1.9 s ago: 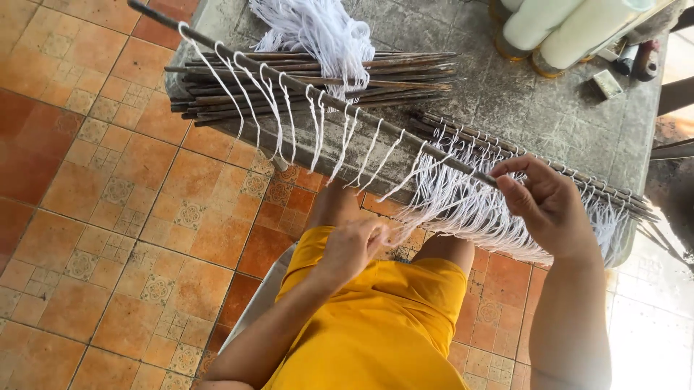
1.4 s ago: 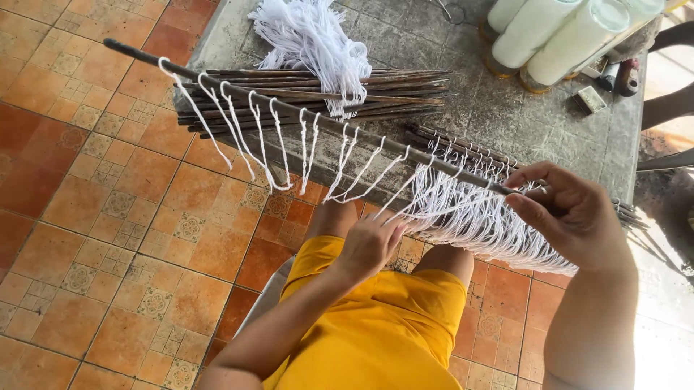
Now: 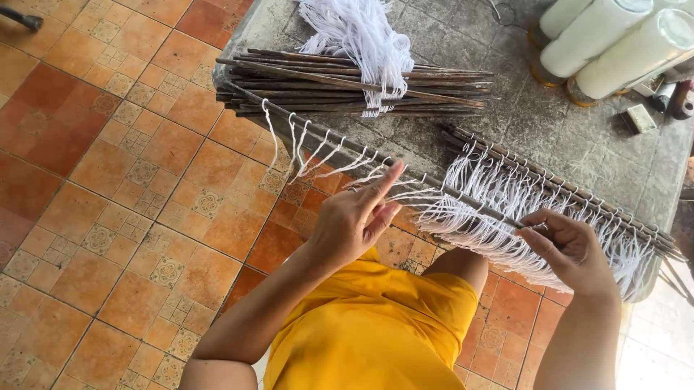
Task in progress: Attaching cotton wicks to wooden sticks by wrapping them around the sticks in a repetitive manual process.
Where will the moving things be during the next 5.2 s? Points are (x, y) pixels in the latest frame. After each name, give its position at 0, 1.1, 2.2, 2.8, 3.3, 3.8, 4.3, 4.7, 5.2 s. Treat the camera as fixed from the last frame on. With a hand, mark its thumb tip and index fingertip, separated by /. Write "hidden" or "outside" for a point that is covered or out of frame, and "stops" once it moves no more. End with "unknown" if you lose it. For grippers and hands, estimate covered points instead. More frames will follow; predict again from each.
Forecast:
dark wooden stick with white wicks: (390, 163) (389, 161) (408, 164) (441, 202) (599, 248) (589, 190) (580, 181) (568, 186) hidden
left hand: (399, 207)/(391, 169) (323, 163)/(301, 126) (435, 223)/(443, 190) (512, 243)/(536, 212) (552, 230)/(567, 224) (553, 183)/(558, 173) (557, 188)/(561, 166) (556, 190)/(565, 162) (384, 111)/(390, 102)
right hand: (524, 236)/(517, 229) (530, 238)/(523, 227) (536, 246)/(525, 243) (618, 297)/(580, 299) outside (585, 209)/(625, 193) (567, 202)/(609, 185) (561, 201)/(599, 186) (438, 142)/(443, 113)

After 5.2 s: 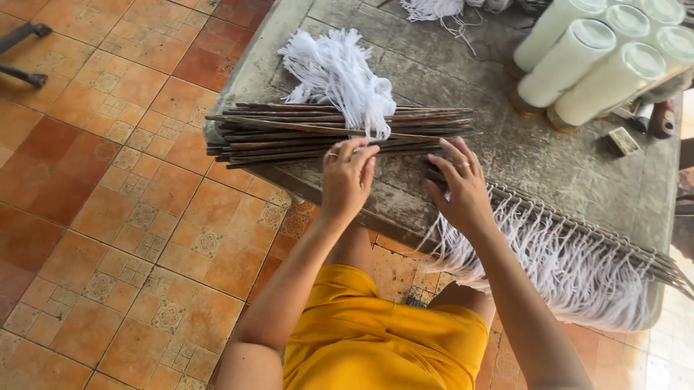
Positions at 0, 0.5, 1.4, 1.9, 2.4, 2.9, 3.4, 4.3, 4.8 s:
brown wooden stick with white wicks: (338, 131) (340, 88) (415, 111) (368, 134) (363, 152) (377, 169) (371, 158) (380, 151) (380, 155)
left hand: (372, 158)/(377, 149) (341, 150)/(352, 141) (434, 293)/(446, 274) (482, 264)/(485, 251) (434, 224)/(443, 232) (399, 204)/(410, 204) (478, 259)/(477, 257) (465, 258)/(463, 254) (431, 229)/(433, 223)
right hand: (427, 183)/(429, 157) (413, 136)/(412, 128) (521, 240)/(525, 220) (491, 259)/(494, 247) (494, 272)/(495, 259) (510, 283)/(506, 272) (507, 288)/(501, 274) (486, 270)/(486, 263) (497, 278)/(494, 274)

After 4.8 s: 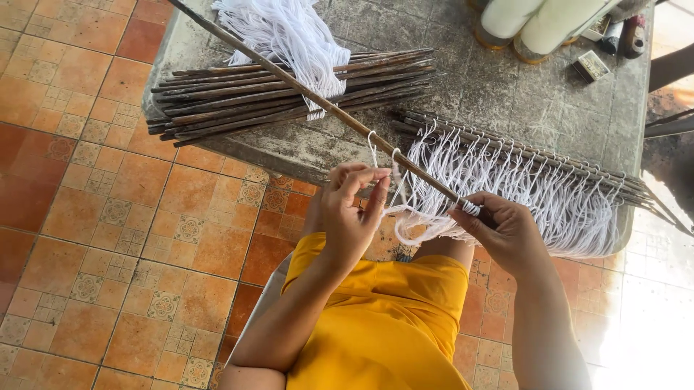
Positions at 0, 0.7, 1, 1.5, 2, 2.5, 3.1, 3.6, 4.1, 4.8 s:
brown wooden stick with white wicks: (325, 105) (337, 154) (362, 164) (383, 154) (308, 114) (303, 115) (325, 148) (333, 154) (354, 147) (358, 145)
left hand: (384, 177)/(385, 171) (295, 151)/(295, 116) (238, 139)/(226, 101) (245, 142)/(258, 121) (396, 243)/(395, 220) (414, 204)/(423, 207) (250, 142)/(271, 151) (207, 137)/(249, 151) (244, 137)/(227, 139) (256, 142)/(252, 119)
right hand: (461, 219)/(458, 216) (464, 238)/(463, 240) (490, 247)/(483, 242) (504, 248)/(496, 241) (455, 222)/(454, 213) (441, 215)/(440, 206) (462, 232)/(462, 224) (472, 238)/(472, 226) (484, 235)/(484, 220) (487, 233)/(487, 220)

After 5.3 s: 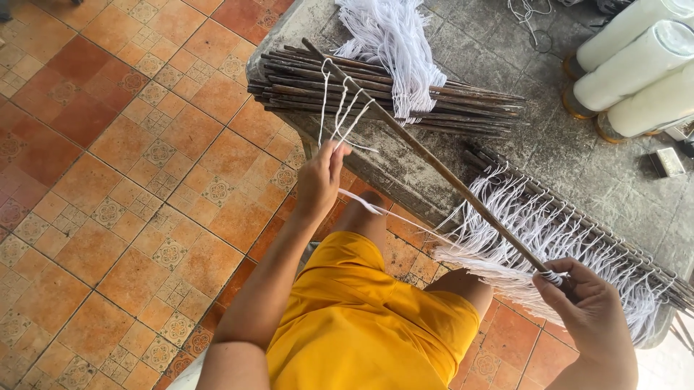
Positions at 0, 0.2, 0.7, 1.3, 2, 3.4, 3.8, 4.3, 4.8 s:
brown wooden stick with white wicks: (432, 160) (415, 145) (378, 131) (376, 139) (399, 153) (411, 134) (386, 127) (389, 134) (413, 127)
left hand: (342, 152)/(347, 155) (326, 201)/(325, 193) (472, 236)/(478, 234) (405, 189)/(411, 198) (325, 132)/(325, 123) (343, 221)/(331, 231) (477, 247)/(481, 237) (375, 142)/(388, 150) (374, 156)/(374, 143)
right hand: (539, 285)/(542, 273) (530, 277)/(527, 267) (488, 251)/(487, 240) (482, 252)/(484, 246) (501, 263)/(503, 252) (511, 259)/(515, 247) (486, 247)/(489, 237) (490, 254)/(490, 245) (500, 246)/(501, 240)

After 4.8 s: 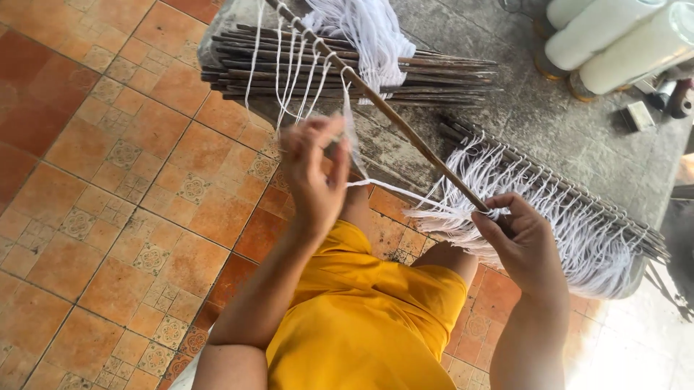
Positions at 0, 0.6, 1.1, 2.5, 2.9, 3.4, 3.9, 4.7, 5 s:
brown wooden stick with white wicks: (380, 104) (364, 106) (362, 109) (373, 112) (361, 110) (354, 110) (351, 114) stops
left hand: (340, 140)/(338, 126) (440, 204)/(444, 204) (331, 116)/(340, 103) (448, 209)/(455, 206) (444, 202)/(448, 200) (412, 184)/(416, 185) (323, 131)/(329, 128) (374, 165)/(385, 168) (349, 146)/(361, 138)
right hand: (478, 220)/(479, 214) (465, 222)/(468, 214) (470, 231)/(471, 221) (464, 226)/(471, 209) (459, 219)/(465, 213) (457, 223)/(463, 213) (462, 227)/(470, 219) (456, 229)/(459, 223) (458, 229)/(463, 222)

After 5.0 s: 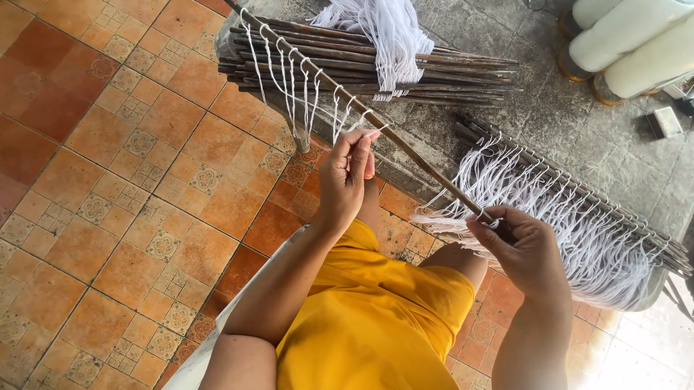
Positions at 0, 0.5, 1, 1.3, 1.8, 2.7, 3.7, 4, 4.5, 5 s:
brown wooden stick with white wicks: (363, 112) (380, 103) (376, 111) (386, 108) (388, 101) (359, 108) (344, 106) (341, 108) (342, 106) (320, 111)
left hand: (363, 142)/(377, 135) (384, 221)/(382, 216) (400, 155)/(411, 166) (387, 160)/(394, 160) (421, 226)/(422, 222) (404, 178)/(414, 183) (432, 234)/(426, 219) (433, 201)/(436, 201) (413, 197)/(416, 191) (416, 195)/(424, 196)
right hand: (471, 231)/(477, 224) (476, 219)/(481, 214) (482, 235)/(486, 225) (484, 222)/(486, 220) (481, 208)/(474, 202) (464, 224)/(469, 216) (457, 221)/(461, 213) (458, 226)/(462, 212) (456, 224)/(461, 210) (448, 226)/(450, 213)

